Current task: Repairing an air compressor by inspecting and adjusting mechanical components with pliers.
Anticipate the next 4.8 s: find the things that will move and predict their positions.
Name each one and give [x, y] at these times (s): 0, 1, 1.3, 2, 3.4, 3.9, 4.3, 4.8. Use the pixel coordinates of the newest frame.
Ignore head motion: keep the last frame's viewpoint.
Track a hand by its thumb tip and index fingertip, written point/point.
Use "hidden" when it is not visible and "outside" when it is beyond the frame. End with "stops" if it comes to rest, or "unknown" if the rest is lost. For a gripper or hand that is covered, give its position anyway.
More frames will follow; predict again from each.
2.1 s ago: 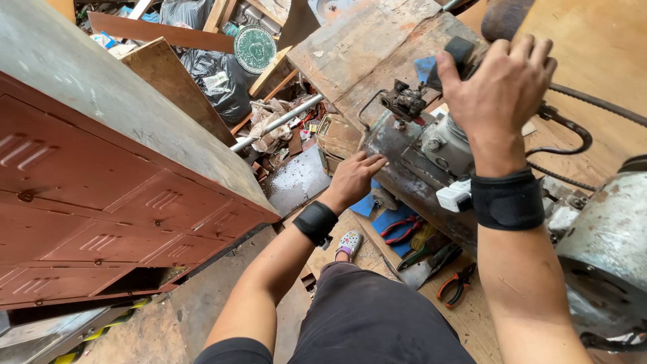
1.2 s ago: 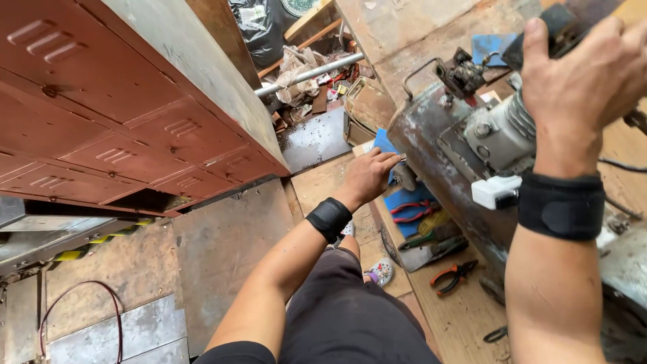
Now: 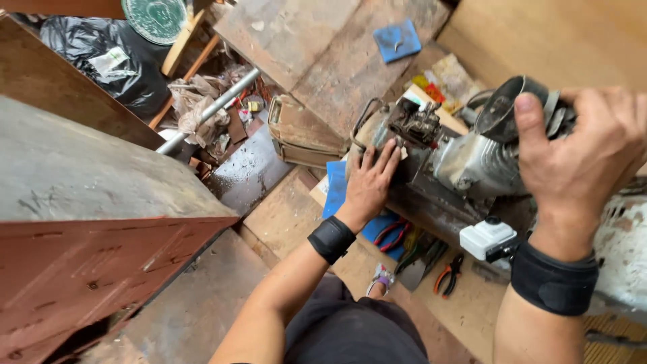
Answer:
small folded piece of beige sandpaper: [400, 152] hidden hidden hidden hidden [419, 144] hidden hidden
left hand: [384, 175]/[397, 147] [396, 177]/[423, 157] [397, 165]/[416, 147] [410, 149]/[420, 145] [410, 144]/[406, 146] [399, 159]/[420, 143] [412, 143]/[402, 150] [391, 180]/[423, 154]
right hand: [527, 129]/[565, 125] [522, 103]/[551, 119] [518, 99]/[557, 98] [511, 95]/[547, 106] [509, 94]/[543, 104] [510, 89]/[546, 102] [513, 102]/[548, 101] [514, 90]/[550, 94]

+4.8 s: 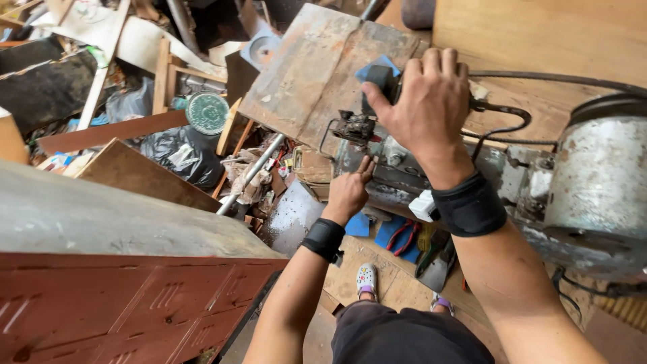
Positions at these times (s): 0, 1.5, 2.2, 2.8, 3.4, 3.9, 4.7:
small folded piece of beige sandpaper: hidden hidden [354, 161] [353, 169] [358, 166] [351, 144] [352, 150]
left hand: [359, 184]/[378, 156] [377, 160]/[382, 152] [340, 185]/[351, 159] [347, 190]/[353, 167] [351, 188]/[355, 161] [351, 157]/[345, 141] [356, 184]/[353, 152]
right hand: [365, 85]/[414, 77] [384, 92]/[433, 88] [389, 95]/[431, 86] [383, 89]/[428, 88] [389, 92]/[432, 89] [398, 96]/[438, 88] [392, 89]/[438, 91]

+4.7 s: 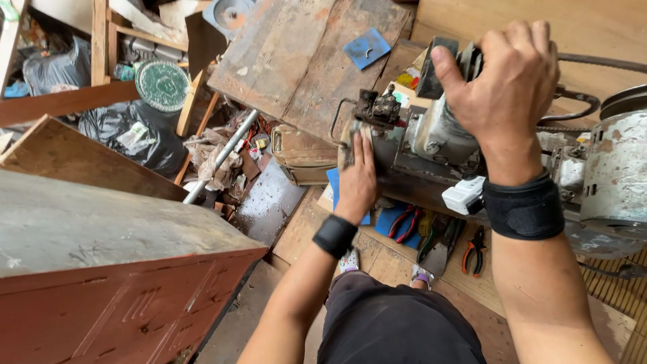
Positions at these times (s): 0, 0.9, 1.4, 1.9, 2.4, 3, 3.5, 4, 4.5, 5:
small folded piece of beige sandpaper: [361, 130] [351, 118] [363, 134] [364, 134] [355, 126] [347, 127] [351, 131] [358, 143] [366, 156] [351, 134]
left hand: [365, 168]/[363, 134] [369, 133]/[359, 120] [361, 158]/[362, 135] [361, 162]/[362, 132] [361, 148]/[360, 125] [363, 137]/[360, 124] [365, 148]/[355, 124] [363, 158]/[358, 131] [365, 182]/[366, 156] [359, 165]/[358, 139]
right hand: [449, 63]/[488, 67] [445, 59]/[482, 68] [441, 65]/[479, 68] [385, 126]/[424, 83] [349, 121]/[368, 94] [346, 124]/[374, 92] [349, 122]/[380, 86] [348, 125]/[375, 89] stops

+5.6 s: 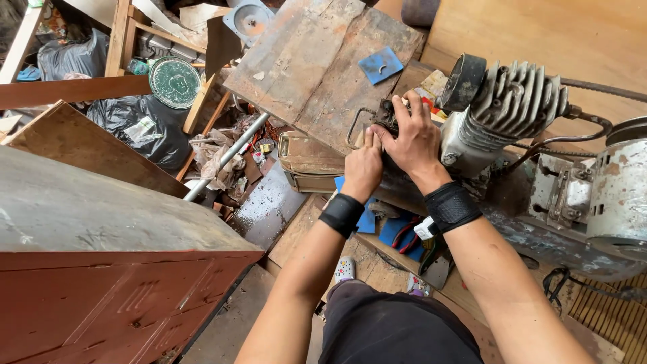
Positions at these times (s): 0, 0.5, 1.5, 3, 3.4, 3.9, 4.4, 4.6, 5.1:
small folded piece of beige sandpaper: [362, 138] [370, 136] [353, 156] [348, 126] [350, 115] [350, 123] [349, 121] [351, 123] [356, 126]
left hand: [373, 151]/[374, 132] [379, 157]/[379, 137] [340, 180]/[349, 156] [358, 142]/[348, 124] [350, 137]/[348, 119] [356, 142]/[350, 125] [353, 135]/[350, 121] [354, 154]/[349, 139] [350, 141]/[351, 123]

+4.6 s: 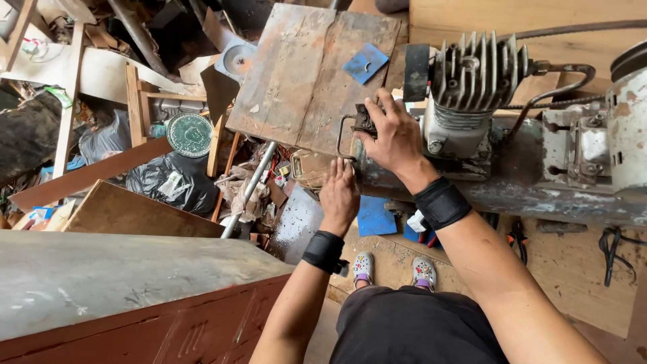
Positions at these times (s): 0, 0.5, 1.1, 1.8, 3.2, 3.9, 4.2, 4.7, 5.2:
small folded piece of beige sandpaper: [337, 141] [342, 144] [347, 112] [332, 184] [338, 144] [336, 144] [346, 133] [346, 126] [347, 132]
left hand: [349, 170]/[340, 157] [340, 160]/[337, 142] [352, 136]/[347, 114] [332, 182]/[333, 184] [346, 151]/[341, 155] [347, 151]/[329, 150] [355, 148]/[338, 147] [352, 134]/[345, 138] [353, 139]/[347, 145]

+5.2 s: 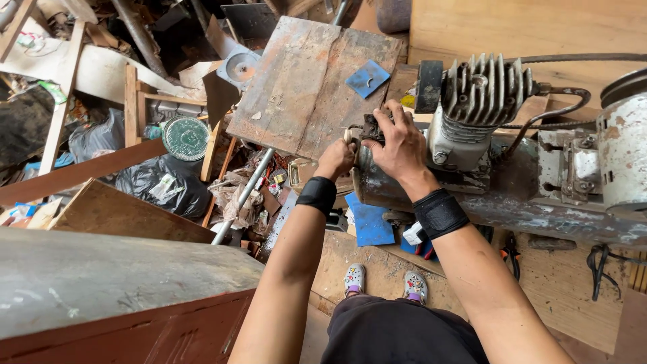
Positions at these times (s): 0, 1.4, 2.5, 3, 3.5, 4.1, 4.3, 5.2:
small folded piece of beige sandpaper: [348, 135] [341, 142] [344, 133] [342, 151] [343, 148] [344, 134] [348, 128] [342, 149]
left hand: [353, 143]/[347, 149] [342, 146]/[342, 148] [344, 139]/[345, 141] [340, 156]/[344, 158] [340, 153]/[342, 154] [342, 141]/[344, 139] [347, 130]/[347, 133] [336, 154]/[338, 152]

